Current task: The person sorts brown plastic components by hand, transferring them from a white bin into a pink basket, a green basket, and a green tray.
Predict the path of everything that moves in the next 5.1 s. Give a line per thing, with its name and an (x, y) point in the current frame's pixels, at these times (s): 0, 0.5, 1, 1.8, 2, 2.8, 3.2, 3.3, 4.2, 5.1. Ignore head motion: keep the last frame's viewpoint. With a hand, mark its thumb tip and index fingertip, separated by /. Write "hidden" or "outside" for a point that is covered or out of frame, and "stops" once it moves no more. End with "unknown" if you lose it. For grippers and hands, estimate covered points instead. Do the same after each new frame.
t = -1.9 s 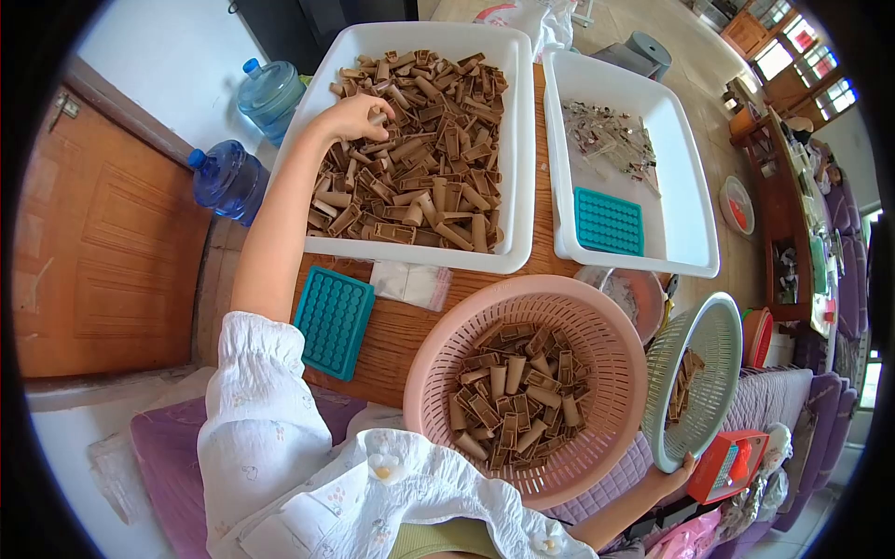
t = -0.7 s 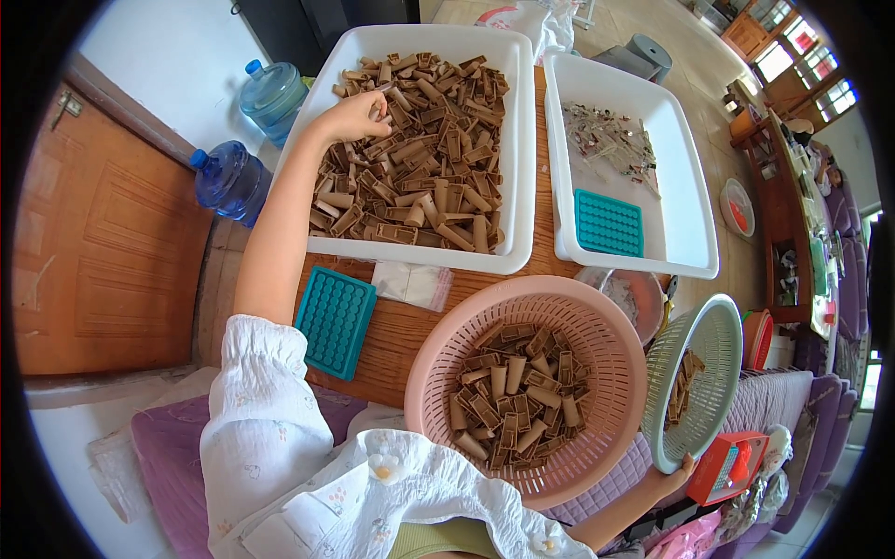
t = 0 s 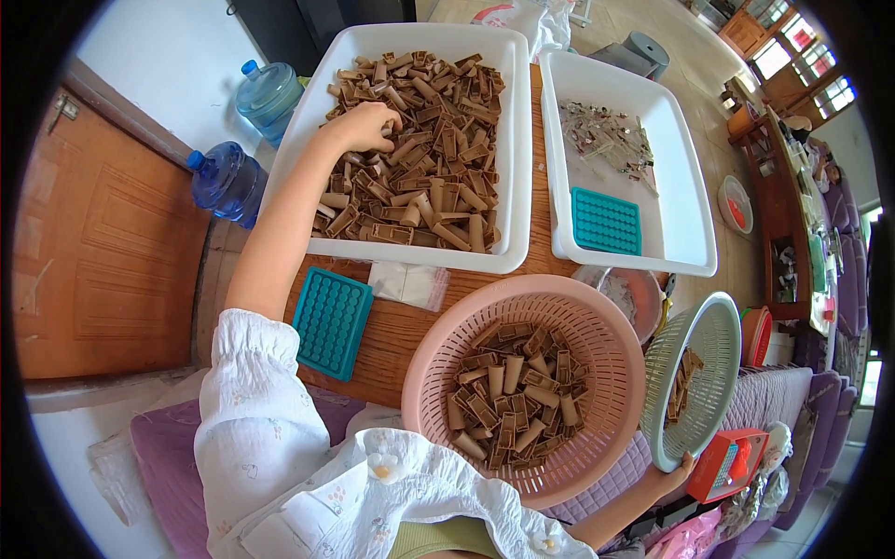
handful of brown plastic components: (389, 130) (386, 131) (366, 100) hidden hidden hidden hidden hidden hidden hidden
left hand: (387, 146)/(396, 126) (385, 147)/(389, 128) (381, 75)/(381, 71) (430, 153)/(432, 122) (355, 162)/(362, 151) (383, 122)/(379, 117) (386, 132)/(370, 129) (381, 138)/(361, 134) (384, 145)/(383, 134) (366, 142)/(362, 133)

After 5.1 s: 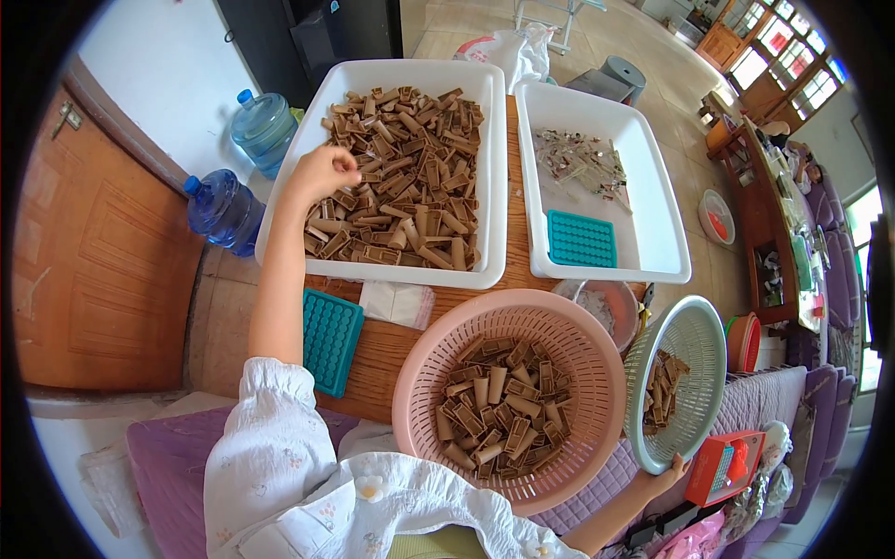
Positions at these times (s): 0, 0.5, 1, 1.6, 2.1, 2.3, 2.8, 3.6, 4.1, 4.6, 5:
left hand: (358, 172)/(355, 163) (340, 186)/(341, 179) (378, 144)/(387, 122) (458, 146)/(453, 140) (473, 105)/(483, 99) (457, 114)/(471, 116) (387, 159)/(383, 151) (353, 82)/(354, 67) (384, 76)/(368, 80) (400, 83)/(393, 80) (404, 78)/(393, 68)

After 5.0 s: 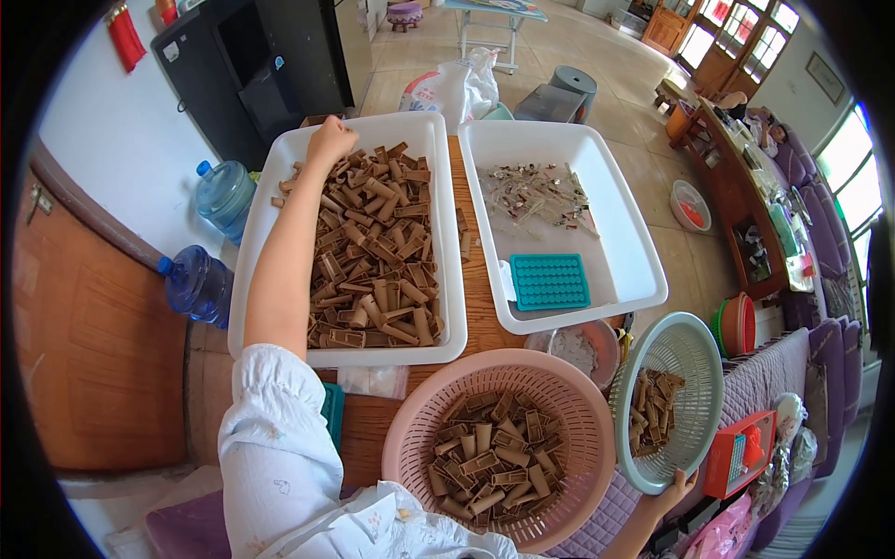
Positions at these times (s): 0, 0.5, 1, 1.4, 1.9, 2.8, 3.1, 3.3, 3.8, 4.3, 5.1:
left hand: (348, 141)/(336, 131) (470, 300)/(474, 262) (336, 159)/(334, 153) (394, 149)/(395, 140) (403, 144)/(400, 143) (421, 243)/(410, 231) (400, 227)/(407, 209) (380, 230)/(399, 212) (364, 215)/(373, 202) (351, 240)/(361, 223) (353, 218)/(358, 199)

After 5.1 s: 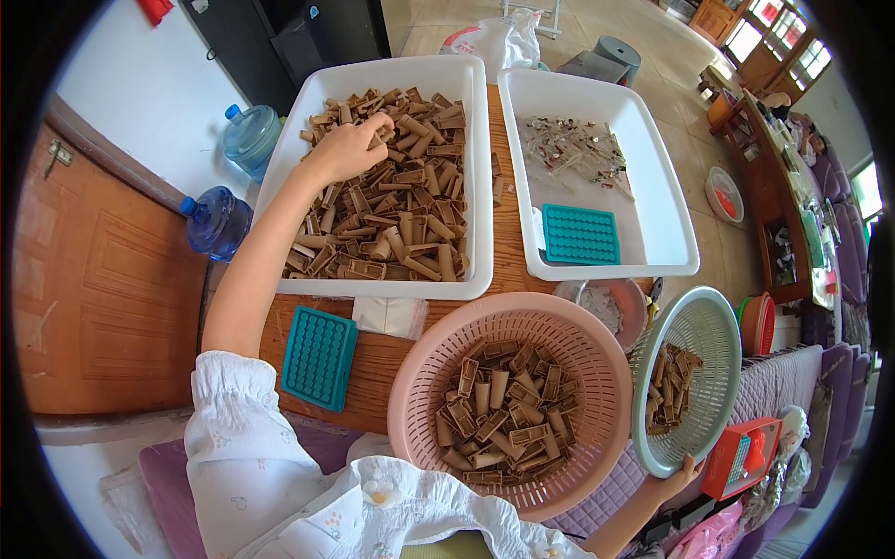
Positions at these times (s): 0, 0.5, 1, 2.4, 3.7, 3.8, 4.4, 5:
left hand: (381, 152)/(387, 134) (414, 167)/(412, 154) (414, 186)/(421, 162) (716, 269)/(703, 298) (409, 200)/(405, 188) (398, 195)/(401, 186) (402, 203)/(408, 192) (435, 249)/(439, 222)

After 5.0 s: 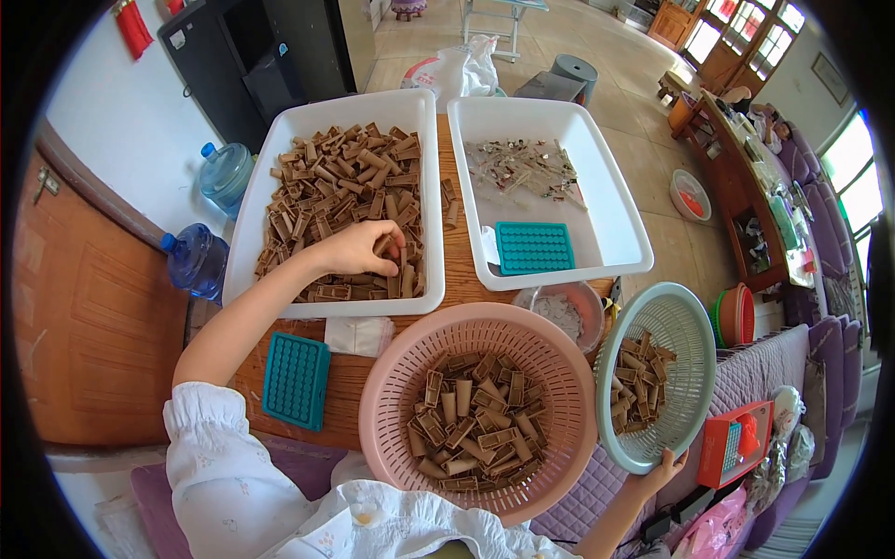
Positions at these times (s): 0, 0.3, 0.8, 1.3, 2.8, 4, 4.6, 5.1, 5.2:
handful of brown plastic components: (387, 247) (379, 216) (397, 205) (406, 203) (663, 279) hidden hidden hidden hidden
left hand: (395, 272)/(398, 247) (386, 228)/(392, 215) (395, 217)/(395, 199) (411, 222)/(405, 197) (666, 307)/(671, 245) (373, 237)/(379, 226) (389, 288)/(402, 272) (386, 201)/(392, 206) (397, 200)/(400, 206)

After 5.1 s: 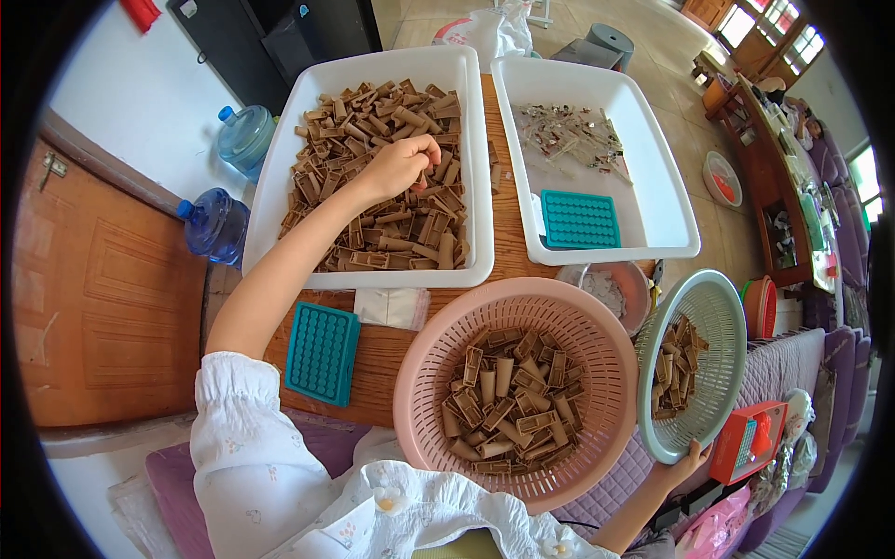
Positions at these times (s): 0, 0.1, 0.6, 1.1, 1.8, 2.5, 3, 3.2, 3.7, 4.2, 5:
handful of brown plastic components: hidden hidden hidden (441, 181) (424, 154) (439, 135) (665, 192) hidden hidden hidden hidden
left hand: (427, 160)/(433, 165) (439, 160)/(441, 166) (452, 202)/(456, 189) (439, 192)/(440, 185) (436, 144)/(439, 149) (449, 136)/(446, 133) (672, 207)/(676, 197) (734, 321)/(719, 320) (482, 163)/(460, 156) (432, 180)/(424, 158) (430, 136)/(435, 125)

